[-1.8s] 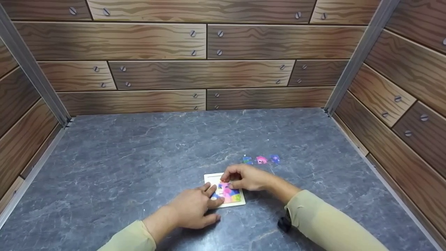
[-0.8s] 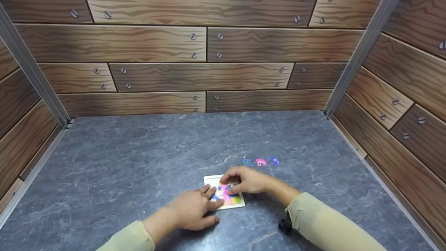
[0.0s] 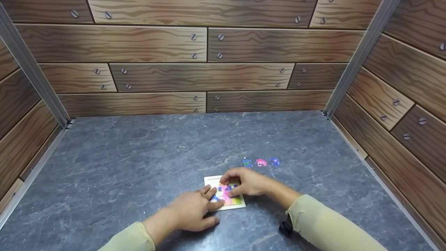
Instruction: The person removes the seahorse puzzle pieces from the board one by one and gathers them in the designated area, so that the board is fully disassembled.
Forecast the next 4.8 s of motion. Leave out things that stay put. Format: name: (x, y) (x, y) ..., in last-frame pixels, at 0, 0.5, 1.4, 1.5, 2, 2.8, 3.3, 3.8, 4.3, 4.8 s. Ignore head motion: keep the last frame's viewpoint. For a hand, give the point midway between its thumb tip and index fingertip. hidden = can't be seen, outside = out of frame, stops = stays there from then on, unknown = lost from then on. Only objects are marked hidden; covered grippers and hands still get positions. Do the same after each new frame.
pink puzzle piece: (225, 190) (225, 190) (223, 189) (223, 189) (228, 183) (250, 175) (261, 176) (266, 177) stops
right hand: (231, 191) (231, 191) (230, 191) (230, 190) (235, 182) (257, 176) (267, 177) (271, 177) stops

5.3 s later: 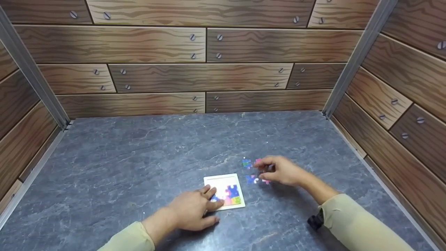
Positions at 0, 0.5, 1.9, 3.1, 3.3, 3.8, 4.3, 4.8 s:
right hand: (263, 175) (242, 184) (237, 194) stops

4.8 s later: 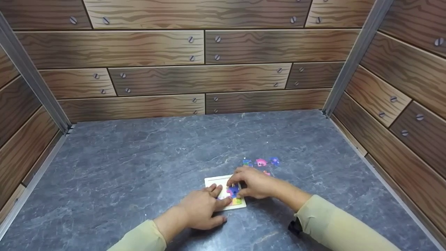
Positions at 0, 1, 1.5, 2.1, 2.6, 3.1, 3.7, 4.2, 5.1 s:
dark blue puzzle piece with pink tab: (233, 190) (237, 185) (256, 175) (275, 171) (280, 174) stops
left hand: (237, 209) (237, 209) (238, 209) (237, 209) (238, 209) (237, 209) (238, 209) (233, 200) (220, 198)
right hand: (239, 193) (242, 186) (260, 177) (279, 173) (284, 176) (285, 177) (284, 175) (266, 178) (227, 198)

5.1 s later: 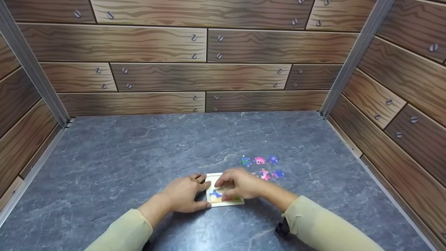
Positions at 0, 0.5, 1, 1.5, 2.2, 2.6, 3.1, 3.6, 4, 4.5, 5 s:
blue and yellow corner puzzle piece: (215, 197) (216, 197) (216, 197) (216, 197) (216, 197) (216, 197) (216, 197) (215, 197) (215, 197) (216, 194) (226, 187)
right hand: (226, 194) (225, 197) (224, 196) (224, 197) (225, 197) (225, 197) (225, 197) (224, 199) (223, 199) (225, 194) (233, 187)

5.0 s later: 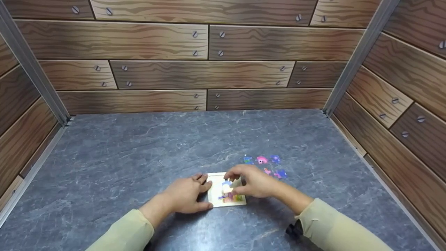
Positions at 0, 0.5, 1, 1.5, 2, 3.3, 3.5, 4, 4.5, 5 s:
blue and yellow corner puzzle piece: (227, 187) (241, 185) (253, 188) (256, 192) (257, 192) hidden hidden hidden hidden hidden
right hand: (235, 187) (248, 186) (259, 188) (262, 193) (262, 193) (246, 191) (240, 192) (233, 197) stops

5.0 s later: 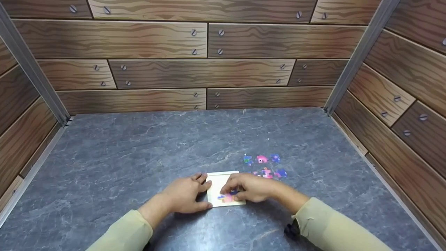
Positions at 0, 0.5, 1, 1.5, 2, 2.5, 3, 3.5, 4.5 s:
pink and orange puzzle piece: (227, 198) (227, 198) (227, 197) (227, 197) (227, 197) (227, 197) (226, 198) (225, 197) (248, 187)
right hand: (234, 198) (234, 198) (235, 197) (234, 196) (234, 198) (234, 198) (233, 199) (232, 199) (254, 189)

